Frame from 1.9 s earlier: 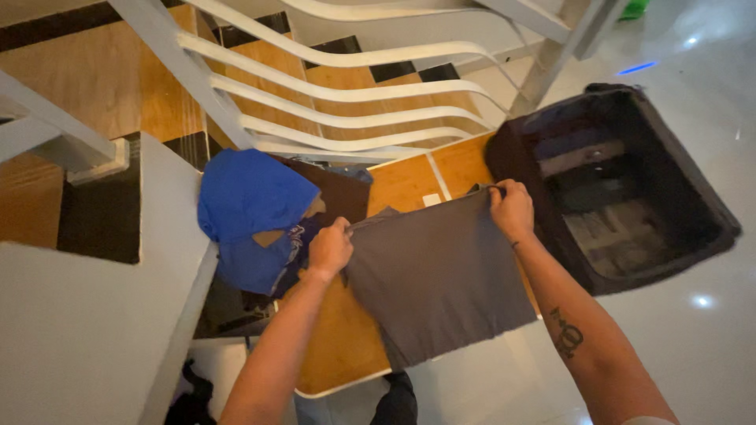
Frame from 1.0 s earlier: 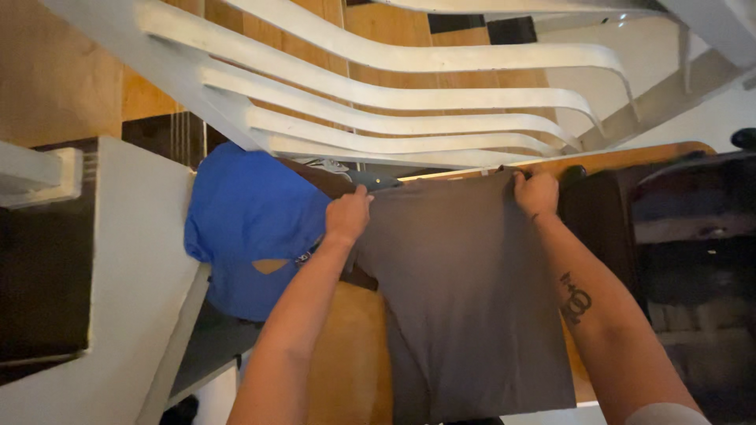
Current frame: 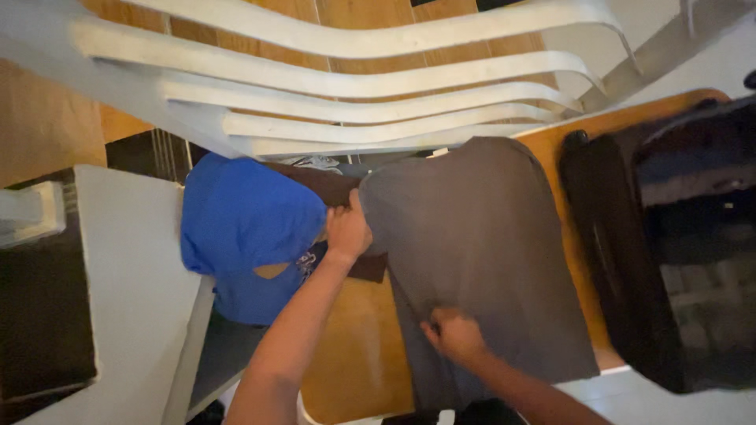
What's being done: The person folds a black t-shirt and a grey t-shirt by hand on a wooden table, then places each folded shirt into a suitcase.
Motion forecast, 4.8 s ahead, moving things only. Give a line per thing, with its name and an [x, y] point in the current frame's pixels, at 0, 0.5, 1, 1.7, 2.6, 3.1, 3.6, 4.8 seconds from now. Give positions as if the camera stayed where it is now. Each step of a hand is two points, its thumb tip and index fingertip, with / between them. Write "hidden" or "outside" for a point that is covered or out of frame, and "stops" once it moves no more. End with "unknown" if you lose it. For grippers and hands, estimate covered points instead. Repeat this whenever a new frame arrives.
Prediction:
grey t-shirt: [475, 266] [474, 279] [440, 299] [399, 348] [421, 353] [445, 360] [429, 348] [441, 287]
left hand: [361, 222]/[353, 189] [343, 235]/[338, 209] [301, 313]/[286, 298] outside [413, 310]/[406, 283] [451, 279]/[465, 272] [434, 265]/[440, 260] [341, 225]/[342, 207]
right hand: [424, 325]/[436, 322] [412, 373]/[422, 366] [443, 408]/[446, 397] [503, 386]/[510, 373] [566, 365]/[562, 351] [575, 371]/[576, 364] [575, 363]/[578, 357] [519, 166]/[521, 160]

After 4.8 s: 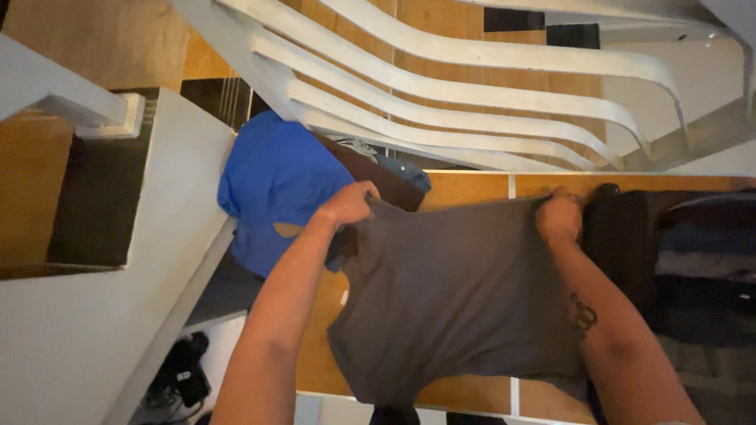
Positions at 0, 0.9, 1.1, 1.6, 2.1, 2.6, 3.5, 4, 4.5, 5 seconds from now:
grey t-shirt: [451, 295] [460, 284] [457, 282] [449, 292] [450, 294] [447, 292] [448, 319] [445, 315] [446, 314] [452, 312]
left hand: [372, 212]/[376, 196] [359, 274]/[335, 270] [348, 272]/[340, 272] [309, 267]/[304, 264] [379, 398]/[380, 371] [380, 409]/[391, 395] outside/[356, 420] [359, 416]/[342, 421] [359, 399]/[351, 394] [351, 375]/[347, 383]
right hand: [553, 199]/[556, 195] [497, 308]/[507, 279] [499, 312]/[513, 281] [505, 333]/[524, 302] [541, 388]/[543, 346] [556, 390]/[546, 358] [546, 419]/[553, 401] outside/[567, 404] [565, 413]/[574, 392] [575, 414]/[584, 390]

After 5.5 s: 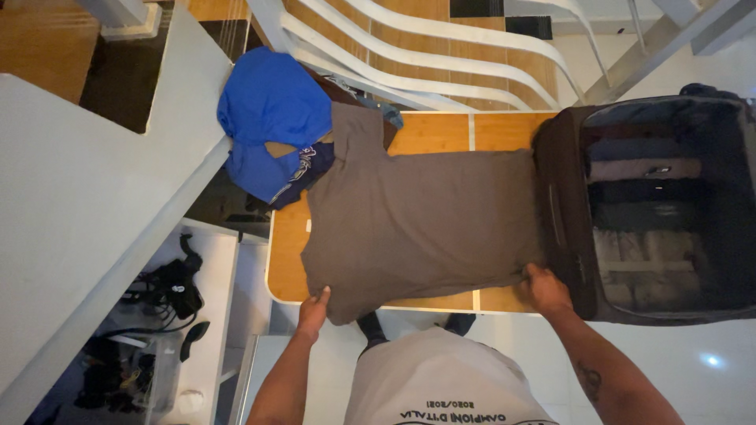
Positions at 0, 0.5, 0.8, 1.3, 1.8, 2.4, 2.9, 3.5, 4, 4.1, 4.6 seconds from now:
grey t-shirt: [419, 224] [417, 216] [417, 212] [420, 212] [419, 209] [419, 209] [420, 210] [423, 210] [421, 228] [421, 233] [416, 236]
left hand: [328, 285]/[324, 294] [328, 267]/[314, 262] [322, 241]/[315, 232] [322, 220]/[314, 214] [316, 252]/[309, 248] [312, 256]/[311, 257] [309, 258]/[299, 260] [311, 255]/[302, 261] [305, 275]/[296, 277] [306, 283]/[294, 285] [316, 274]/[305, 272]
right hand: [522, 284]/[528, 275] [528, 257]/[528, 250] [531, 245]/[528, 239] [522, 235]/[535, 228] [527, 247]/[538, 240] [528, 265]/[539, 253] [532, 250]/[542, 239] [499, 267]/[500, 257] [497, 292]/[502, 280] [498, 297]/[502, 286] [422, 283]/[428, 281]

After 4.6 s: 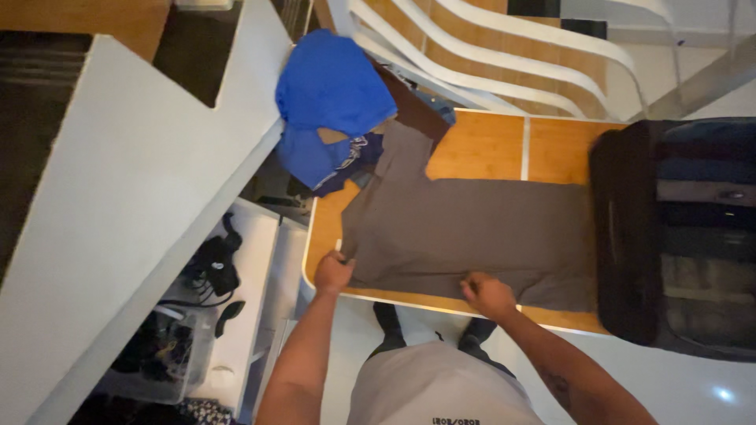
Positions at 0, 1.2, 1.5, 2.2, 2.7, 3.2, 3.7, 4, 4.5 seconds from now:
left hand: [354, 262]/[342, 258] [350, 262]/[344, 254] [344, 261]/[344, 255] [367, 266]/[364, 254] [372, 238]/[366, 232] [389, 152]/[389, 130] [389, 139]/[393, 119] [386, 161]/[388, 158] [364, 225]/[368, 220]
right hand: [463, 285]/[468, 283] [395, 261]/[396, 266] [392, 272]/[399, 266] [465, 270]/[471, 258] [520, 237]/[526, 224] [555, 202]/[553, 183] [555, 201]/[552, 187] [552, 207]/[553, 194] [552, 222]/[559, 208]

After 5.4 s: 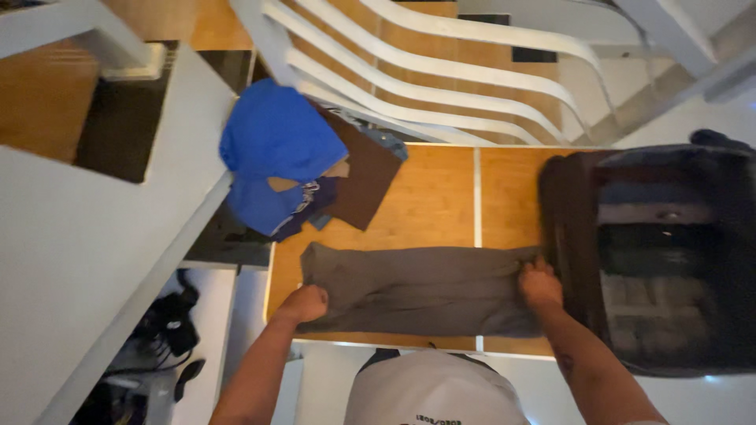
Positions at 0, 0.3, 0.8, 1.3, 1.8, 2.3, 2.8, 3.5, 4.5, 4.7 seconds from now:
grey t-shirt: [425, 292] [416, 289] [419, 289] [416, 276] [423, 270] [424, 271] [419, 272] [422, 274] [424, 273] [430, 278]
left hand: [322, 306]/[325, 304] [331, 291]/[325, 282] [325, 256]/[325, 237] [303, 242]/[304, 241] [334, 277]/[327, 264] [336, 300]/[326, 305] [335, 301]/[323, 305] [318, 297]/[320, 297] [315, 267]/[317, 258] [335, 263]/[323, 236]
right hand: [523, 268]/[527, 266] [517, 275]/[525, 266] [518, 252]/[515, 241] [525, 237]/[527, 241] [452, 258]/[454, 249] [363, 264]/[373, 271] [360, 260]/[365, 268] [348, 265]/[357, 272] [374, 250]/[390, 242] [384, 256]/[396, 244]

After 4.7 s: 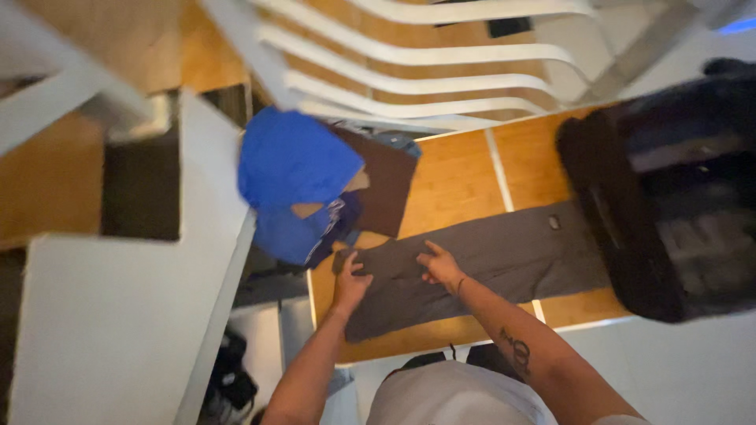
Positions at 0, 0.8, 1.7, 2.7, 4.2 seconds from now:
grey t-shirt: [472, 269] [470, 280] [470, 280] [470, 280] [453, 293]
left hand: [375, 274]/[356, 249] [503, 318]/[518, 295] [488, 319]/[502, 289] [393, 325]/[374, 295] [543, 247]/[551, 238]
right hand: [421, 257]/[428, 243] [557, 352]/[576, 330] [576, 421]/[599, 401] [551, 273]/[573, 250] [563, 321]/[575, 313]

